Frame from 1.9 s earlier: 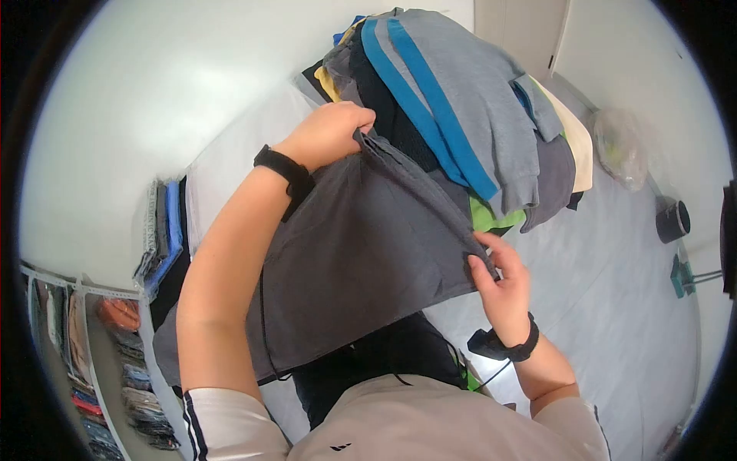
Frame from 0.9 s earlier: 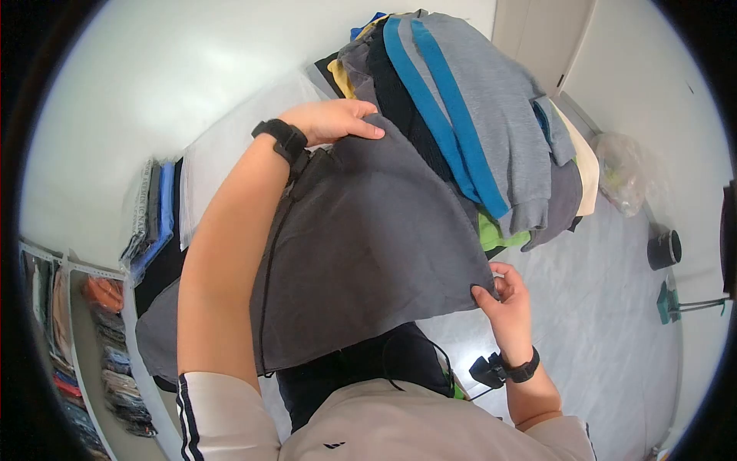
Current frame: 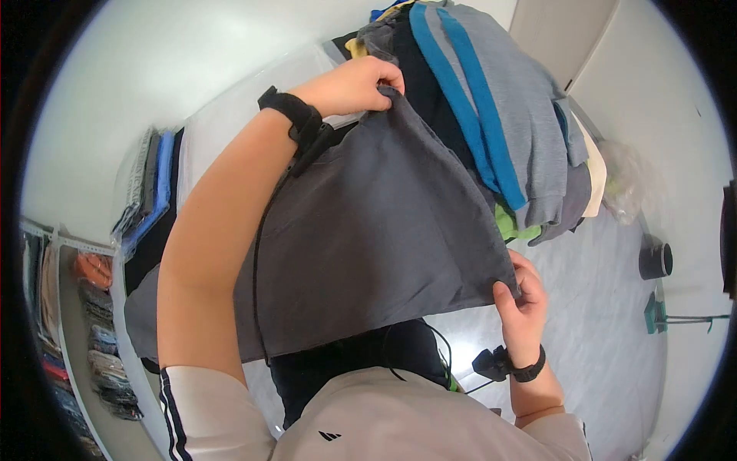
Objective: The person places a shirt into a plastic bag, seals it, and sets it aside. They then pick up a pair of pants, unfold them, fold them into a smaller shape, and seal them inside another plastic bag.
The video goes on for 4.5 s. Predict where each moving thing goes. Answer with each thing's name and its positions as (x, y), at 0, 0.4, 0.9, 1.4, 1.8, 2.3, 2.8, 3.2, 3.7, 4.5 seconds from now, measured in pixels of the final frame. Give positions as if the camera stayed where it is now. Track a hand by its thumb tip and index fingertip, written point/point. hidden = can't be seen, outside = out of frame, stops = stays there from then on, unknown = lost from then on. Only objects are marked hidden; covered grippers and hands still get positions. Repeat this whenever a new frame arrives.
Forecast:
dark gray pants: (340, 242) (246, 294) (237, 300) (237, 297) (272, 283) (276, 280) (245, 300) (206, 310) (196, 315) (214, 308)
left hand: (387, 105)/(395, 98) (248, 133)/(253, 125) (221, 194)/(224, 192) (232, 178)/(233, 176) (319, 160)/(317, 146) (309, 163)/(299, 151) (245, 268)/(249, 230) (277, 355)/(254, 314) (276, 365)/(241, 325) (276, 350)/(262, 319)
right hand: (493, 287)/(503, 292) (354, 354)/(366, 351) (302, 364)/(302, 357) (327, 352)/(341, 350) (375, 319)/(372, 315) (373, 326)/(374, 328) (388, 333)/(411, 324) (247, 269)/(277, 253) (232, 249)/(256, 257) (361, 313)/(356, 280)

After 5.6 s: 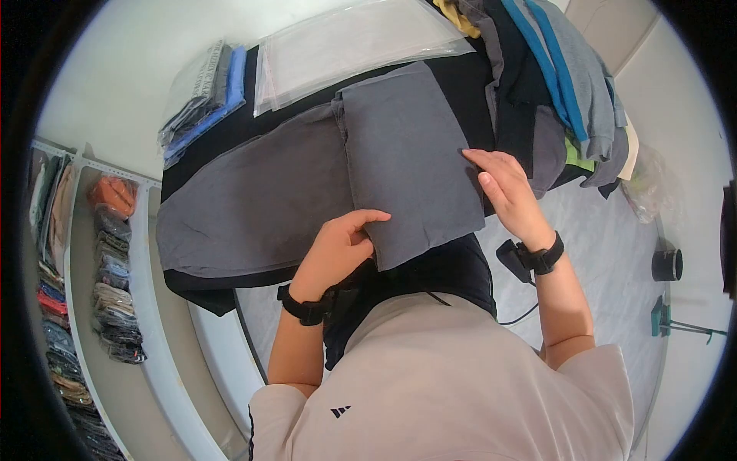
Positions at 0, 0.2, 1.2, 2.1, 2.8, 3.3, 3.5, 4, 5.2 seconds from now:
dark gray pants: (334, 179) (329, 175) (361, 165) (381, 133) (305, 176) (294, 173) (293, 173) (286, 161) (383, 134)
left hand: (365, 239)/(382, 217) (343, 249)/(367, 224) (406, 81)/(411, 77) (396, 17)/(402, 12) (265, 119)/(264, 129) (270, 107)/(258, 90) (270, 114)/(258, 104) (286, 68)/(291, 60) (410, 55)/(399, 70)
right hand: (481, 177)/(470, 155) (486, 181)/(481, 164) (465, 220)/(459, 214) (516, 156)/(518, 139) (357, 246)/(344, 223) (337, 247)/(325, 230) (337, 249)/(323, 229) (397, 154)/(388, 152) (463, 201)/(452, 165)

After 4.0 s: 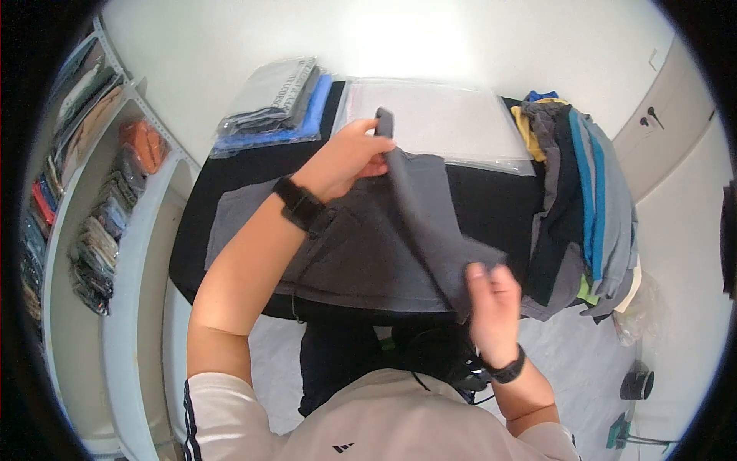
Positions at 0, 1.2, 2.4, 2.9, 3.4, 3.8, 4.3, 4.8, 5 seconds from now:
dark gray pants: (368, 236) (448, 238) (441, 240) (457, 237) (467, 247) (441, 228) (391, 238) (414, 233) (410, 234)
left hand: (395, 143)/(397, 133) (490, 169)/(473, 176) (473, 196)/(477, 162) (503, 170)/(496, 155) (540, 206)/(534, 195) (540, 297)/(544, 277) (528, 293)/(526, 290) (533, 288)/(524, 288) (530, 285)/(530, 281)
right hand: (469, 273)/(461, 267) (490, 314)/(493, 283) (502, 296)/(511, 257) (545, 294)/(554, 289) (539, 293)/(550, 297) (540, 180)/(543, 190) (513, 165)/(522, 171) (505, 161)/(511, 167) (506, 161)/(517, 169)

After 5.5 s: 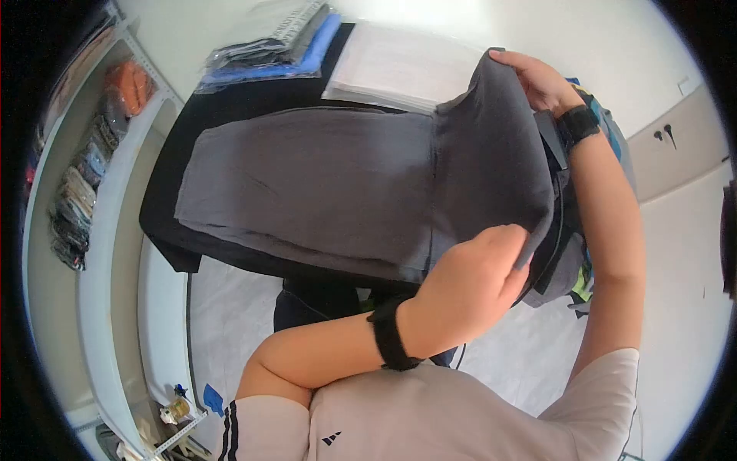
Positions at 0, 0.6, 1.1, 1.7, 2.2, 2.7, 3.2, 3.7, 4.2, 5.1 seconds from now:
dark gray pants: (386, 184) (307, 191) (318, 198) (329, 191) (315, 193) (321, 185) (331, 186) (361, 186) stops
left hand: (523, 261)/(514, 249) (297, 256)/(305, 263) (292, 249)/(301, 244) (286, 243)/(296, 238) (211, 229)/(199, 231) (206, 191)/(199, 192) (219, 149)/(215, 116) (330, 267)/(334, 209) (311, 282)/(334, 238) (282, 79)/(292, 68)
right hand: (490, 52)/(484, 63) (315, 84)/(317, 93) (422, 298)/(430, 232) (431, 283)/(415, 249) (432, 289)/(412, 260) (395, 295)/(386, 246) (291, 204)/(290, 161) (395, 134)/(397, 141) (403, 166)/(444, 160) (399, 170)/(389, 170)

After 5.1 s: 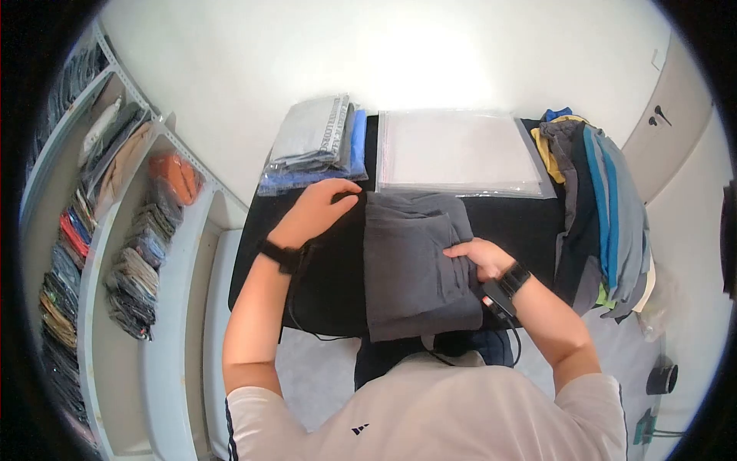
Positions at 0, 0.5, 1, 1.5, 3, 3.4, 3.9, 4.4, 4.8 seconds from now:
dark gray pants: (420, 265) (591, 287) (590, 294) (598, 298) (510, 284) (511, 285) (494, 291) (494, 282) (490, 280)
clear plastic bag: (458, 152) (463, 153) (467, 155) (489, 234) (452, 203) (450, 201) (473, 204) (484, 206) (490, 219)
left hand: (354, 202)/(357, 190) (395, 188)/(401, 181) (392, 182)/(391, 183) (457, 245)/(459, 229) (453, 261)/(458, 236) (457, 249)/(467, 229) (446, 250)/(470, 223) (448, 278)/(466, 257) (485, 321)/(489, 311)
right hand: (444, 251)/(437, 250) (623, 289)/(616, 275) (627, 293)/(619, 283) (635, 298)/(626, 286) (544, 288)/(538, 275) (544, 290)/(537, 274) (525, 283)/(512, 267) (529, 259)/(517, 257) (526, 255)/(516, 256)

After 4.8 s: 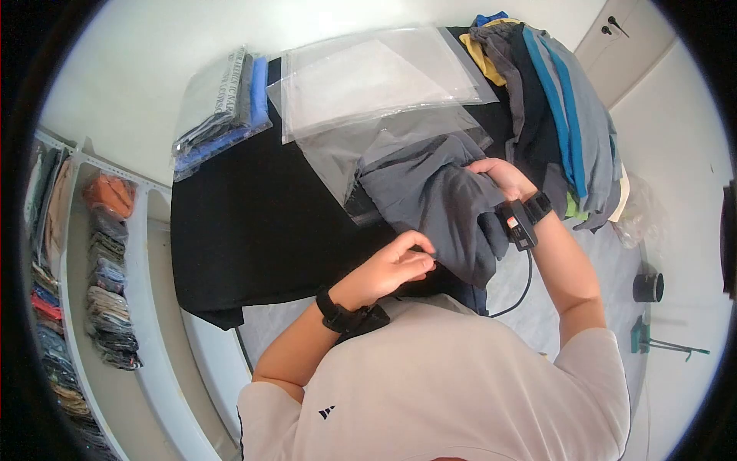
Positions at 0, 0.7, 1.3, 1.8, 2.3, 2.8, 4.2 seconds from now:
dark gray pants: (435, 204) (437, 217) (444, 225) (451, 229) (446, 228) (439, 218) (388, 151)
clear plastic bag: (374, 127) (374, 127) (374, 127) (374, 127) (374, 127) (374, 127) (332, 134)
left hand: (428, 258)/(434, 243) (414, 274)/(414, 265) (415, 299)/(436, 261) (408, 283)/(427, 257) (411, 284)/(427, 260) (373, 257)/(389, 228) (383, 260)/(374, 231)
right hand: (469, 169)/(457, 173) (472, 190)/(459, 167) (501, 227)/(505, 189) (506, 218)/(495, 204) (479, 181)/(464, 196) (471, 192)/(456, 191) (420, 127)/(417, 141)

